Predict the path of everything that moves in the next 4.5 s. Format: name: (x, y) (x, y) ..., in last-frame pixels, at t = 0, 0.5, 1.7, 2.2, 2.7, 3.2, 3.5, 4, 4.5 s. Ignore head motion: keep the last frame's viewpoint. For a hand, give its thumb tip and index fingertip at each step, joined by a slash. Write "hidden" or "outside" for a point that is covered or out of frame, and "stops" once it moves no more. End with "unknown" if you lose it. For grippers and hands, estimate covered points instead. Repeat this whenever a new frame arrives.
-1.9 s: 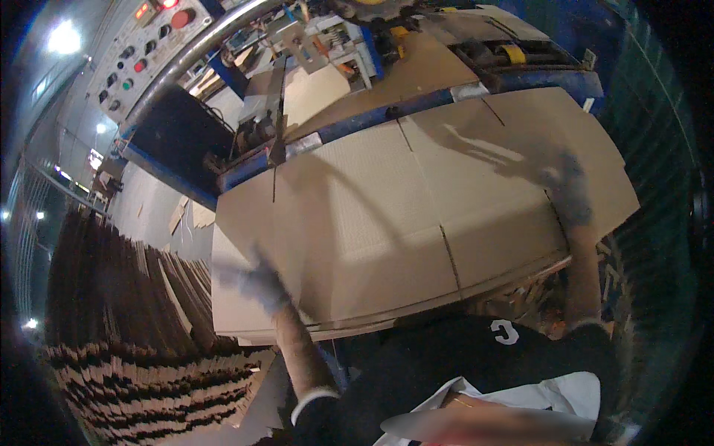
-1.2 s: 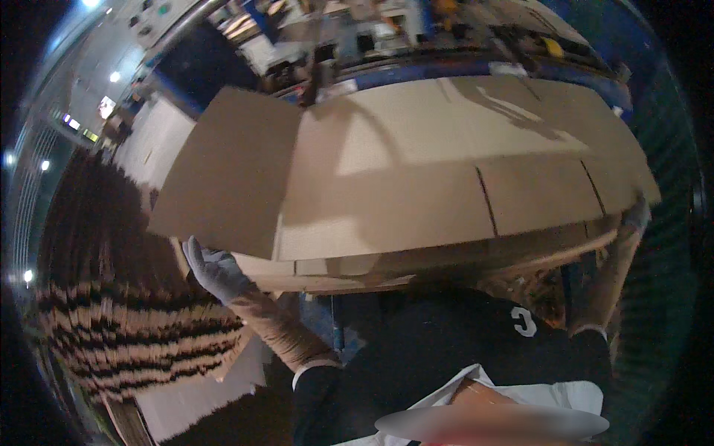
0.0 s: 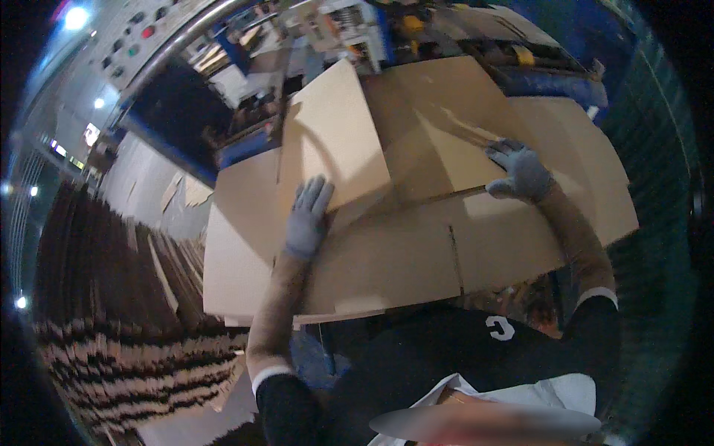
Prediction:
slotted cardboard box blank: (390, 134) (348, 78) hidden hidden hidden hidden hidden hidden hidden
slotted cardboard box blank: (413, 234) (413, 234) (413, 191) (414, 215) (407, 146) (404, 104) (402, 55) hidden hidden
slotted cardboard box blank: hidden hidden (391, 271) (391, 271) (391, 271) (391, 271) (434, 183) (420, 193) (420, 213)
left hand: (330, 209)/(331, 183) (279, 196)/(242, 202) (169, 256)/(175, 244) (318, 298)/(322, 275) (325, 220)/(324, 187) (280, 183)/(262, 168) (213, 270)/(205, 279) (190, 280)/(190, 268) (316, 305)/(322, 282)
right hand: (493, 190)/(491, 149) (495, 133)/(490, 114) (630, 202)/(637, 194) (522, 291)/(514, 277) (489, 201)/(486, 166) (489, 158)/(499, 135) (594, 215)/(607, 217) (623, 192)/(630, 186) (517, 289)/(513, 273)

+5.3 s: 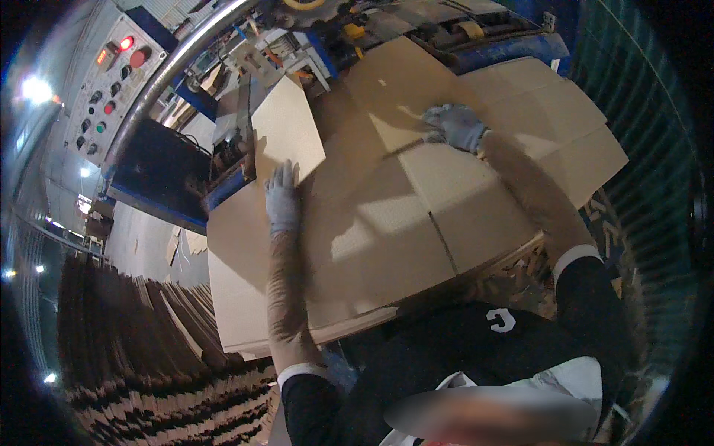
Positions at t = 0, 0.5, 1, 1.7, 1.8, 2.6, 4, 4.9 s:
slotted cardboard box blank: (351, 117) (328, 65) hidden hidden hidden hidden hidden hidden
slotted cardboard box blank: (396, 201) (398, 194) (395, 197) (393, 219) (393, 219) (354, 130) hidden hidden
slotted cardboard box blank: hidden hidden hidden (568, 135) (568, 135) (568, 135) (402, 217) (353, 114)
left hand: (300, 186)/(289, 160) (237, 328)/(228, 349) (196, 336)/(190, 332) (249, 323)/(233, 309) (269, 324)/(251, 309) (304, 202)/(293, 174) (249, 326)/(242, 314) (297, 184)/(285, 161)
right hand: (429, 136)/(425, 115) (587, 179)/(588, 165) (597, 126)/(602, 114) (592, 189)/(597, 166) (562, 219)/(566, 192) (427, 159)/(420, 128) (597, 192)/(599, 173) (424, 139)/(418, 117)

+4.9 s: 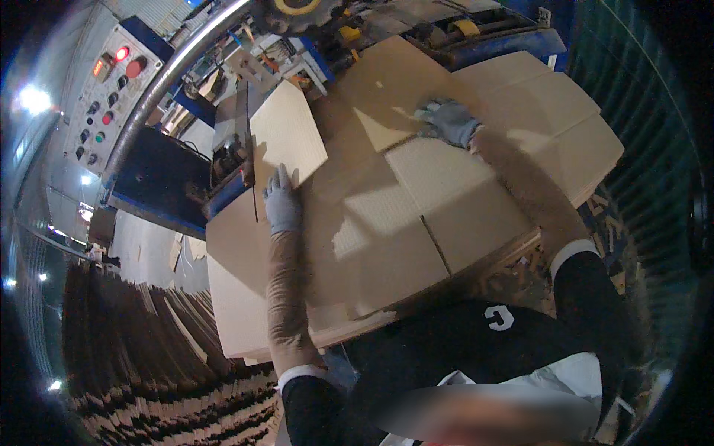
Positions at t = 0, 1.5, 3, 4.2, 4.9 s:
slotted cardboard box blank: (396, 201) (392, 220) (356, 56) hidden hidden
slotted cardboard box blank: hidden hidden (429, 174) (393, 221) (357, 131)
left hand: (297, 189)/(284, 167) (247, 334)/(237, 323) (275, 273)/(255, 262) (328, 324)/(333, 298) (296, 198)/(297, 174)
right hand: (423, 141)/(416, 119) (582, 214)/(582, 190) (559, 155)/(573, 150) (521, 264)/(508, 254) (440, 147)/(432, 121)

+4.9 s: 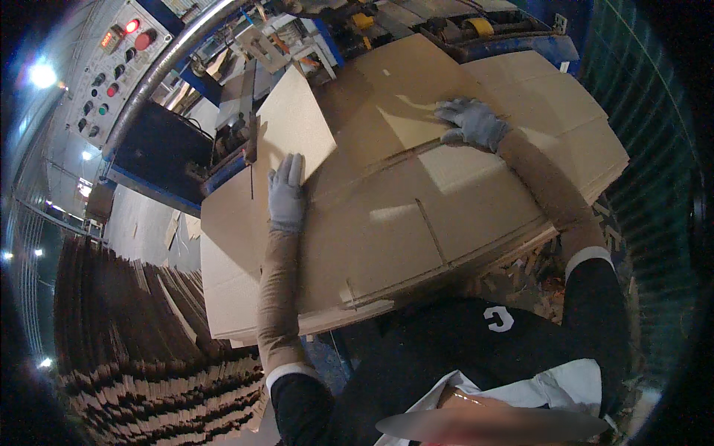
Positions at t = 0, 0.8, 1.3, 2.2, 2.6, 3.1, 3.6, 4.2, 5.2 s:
slotted cardboard box blank: (363, 117) (315, 66) hidden hidden hidden hidden hidden hidden hidden
slotted cardboard box blank: (402, 201) (374, 201) (367, 183) (383, 168) (385, 165) (385, 165) (373, 152) (336, 81) hidden
slotted cardboard box blank: hidden hidden (399, 266) (399, 266) (399, 266) (399, 266) (399, 266) (399, 266) (382, 194)
left hand: (297, 180)/(299, 156) (232, 293)/(221, 316) (198, 311)/(199, 306) (317, 270)/(327, 243) (274, 229)/(271, 217) (267, 205)/(261, 203) (318, 250)/(298, 217) (285, 182)/(251, 171) (194, 317)/(188, 323)
right hand: (445, 140)/(439, 114) (588, 165)/(593, 154) (610, 135)/(609, 126) (479, 227)/(465, 198) (506, 119)/(508, 112) (491, 98)/(498, 98) (514, 198)/(507, 154) (483, 126)/(486, 109) (617, 148)/(612, 141)

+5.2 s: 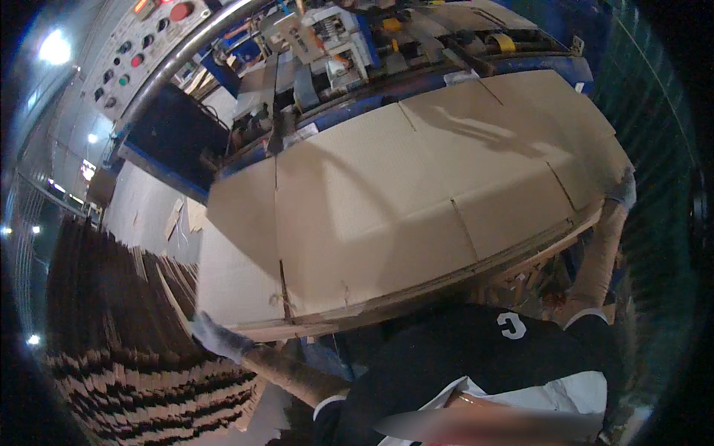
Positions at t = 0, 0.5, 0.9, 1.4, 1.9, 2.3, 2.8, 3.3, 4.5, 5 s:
slotted cardboard box blank: (407, 195) (426, 210) (420, 200) (385, 108) (372, 52) hidden hidden hidden hidden hidden
slotted cardboard box blank: hidden hidden (247, 251) (247, 251) (433, 181) (415, 193) (411, 218) (403, 159) hidden hidden
slotted cardboard box blank: hidden hidden hidden hidden hidden hidden (245, 254) (245, 254) (417, 199) (424, 206)
left hand: (199, 309)/(190, 315) (253, 320)/(232, 300) (365, 292)/(375, 265) (326, 163)/(316, 141) (219, 301)/(214, 311) (192, 317)/(184, 315) (294, 312)/(283, 292) (328, 256)/(333, 228) (245, 298)/(234, 304) (219, 302)/(214, 291)
right hand: (626, 167)/(621, 160) (611, 215)/(614, 190) (527, 257)/(514, 234) (449, 142)/(446, 120) (585, 190)/(601, 187) (621, 170)/(622, 162) (549, 260)/(544, 244) (494, 206)/(484, 184) (619, 165)/(620, 161) (630, 158)/(634, 144)

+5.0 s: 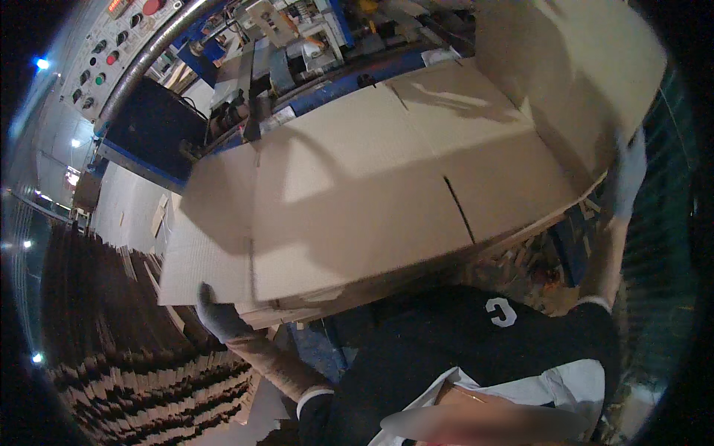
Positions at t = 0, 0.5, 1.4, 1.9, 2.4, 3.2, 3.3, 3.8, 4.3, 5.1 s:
slotted cardboard box blank: (396, 178) (389, 169) (338, 55) hidden hidden hidden hidden hidden hidden hidden
slotted cardboard box blank: hidden (231, 238) (231, 238) (388, 179) (387, 179) (392, 186) (390, 178) (378, 134) (355, 135) (314, 55)
left hand: (204, 293)/(199, 282) (326, 273)/(336, 244) (273, 185)/(240, 184) (207, 296)/(206, 304) (183, 279)/(182, 270) (336, 289)/(336, 262) (344, 280)/(350, 253) (339, 235)/(346, 209) (342, 215)/(351, 190) (249, 261)/(221, 281)
right hand: (616, 131)/(620, 118) (490, 233)/(479, 213) (480, 123)/(478, 111) (586, 171)/(592, 157) (592, 144)/(610, 151) (516, 245)/(504, 230) (509, 237)/(498, 222) (490, 192)/(476, 156) (494, 172)/(484, 141) (558, 142)/(564, 128)

